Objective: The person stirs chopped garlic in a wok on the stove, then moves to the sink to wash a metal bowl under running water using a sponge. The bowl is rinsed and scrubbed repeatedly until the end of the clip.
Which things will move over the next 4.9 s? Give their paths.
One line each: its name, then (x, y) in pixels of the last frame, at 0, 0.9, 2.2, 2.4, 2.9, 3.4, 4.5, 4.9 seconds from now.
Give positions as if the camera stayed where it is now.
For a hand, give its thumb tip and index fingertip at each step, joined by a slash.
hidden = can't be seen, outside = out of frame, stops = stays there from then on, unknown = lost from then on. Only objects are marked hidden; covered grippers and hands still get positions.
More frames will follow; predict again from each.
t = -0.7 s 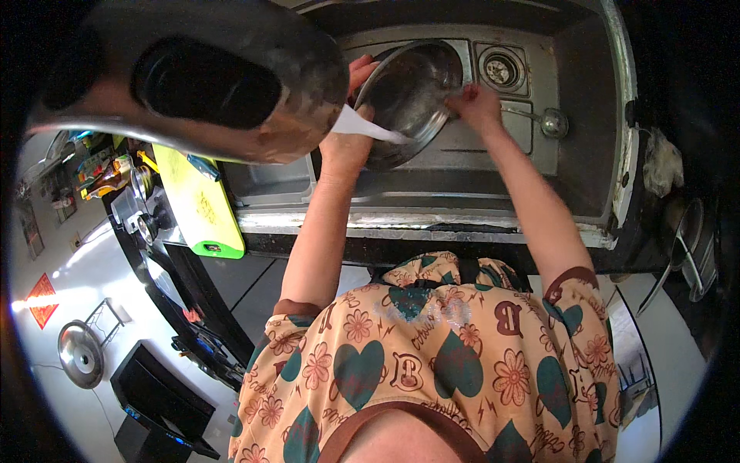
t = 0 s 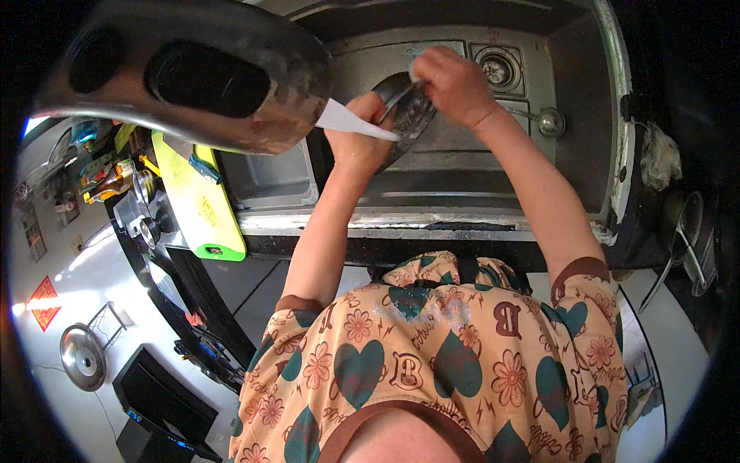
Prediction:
stainless steel bowl: (400, 116) (380, 92) (411, 129) (404, 104) (377, 81) (411, 126) (415, 129) (408, 130)
gray scouring sponge: (417, 67) (409, 99) (390, 76) (446, 82) (419, 156) (498, 130) stops
left hand: (391, 110)/(371, 118) (336, 103)/(322, 100) (373, 114)/(370, 82) (366, 110)/(364, 76) (342, 104)/(333, 79) (350, 116)/(336, 101) (373, 111)/(390, 119) (353, 114)/(370, 122)
right hand: (423, 80)/(423, 73) (421, 117)/(414, 101) (410, 75)/(403, 62) (447, 87)/(448, 85) (428, 155)/(427, 151) (460, 144)/(452, 137) (391, 114)/(397, 78) (401, 77)/(410, 72)

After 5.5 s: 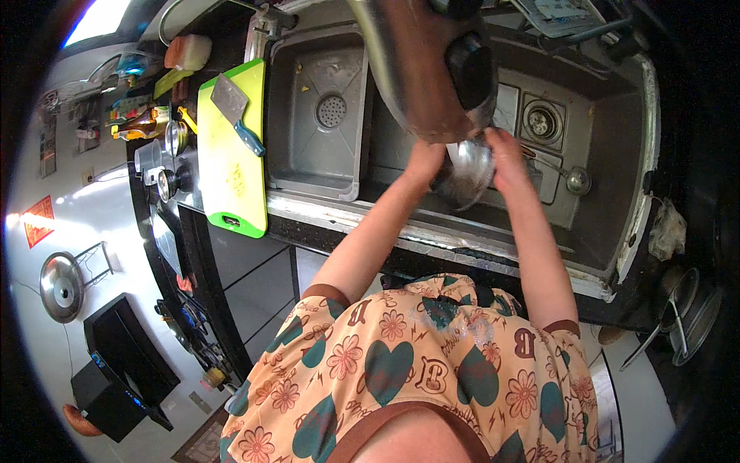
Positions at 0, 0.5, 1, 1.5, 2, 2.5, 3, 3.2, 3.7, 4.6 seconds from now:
stainless steel bowl: (465, 171) (439, 144) (430, 161) (443, 167) (451, 152) (467, 163) (467, 161) (475, 153) (482, 124) (453, 145)
left hand: (448, 129)/(437, 123) (413, 148)/(414, 137) (315, 102)/(307, 88) (321, 87)/(319, 81) (318, 89)/(321, 86) (434, 144)/(431, 115) (394, 157)/(407, 156) (405, 157)/(414, 149) (454, 129)/(450, 115) (404, 180)/(398, 180)
right hand: (488, 128)/(484, 136) (444, 136)/(447, 127) (459, 160)/(459, 150) (470, 172)/(473, 164) (473, 157)/(476, 145) (500, 163)/(498, 149) (537, 163)/(531, 152) (547, 161)/(538, 153) (547, 177)/(547, 154) (491, 196)/(478, 177)

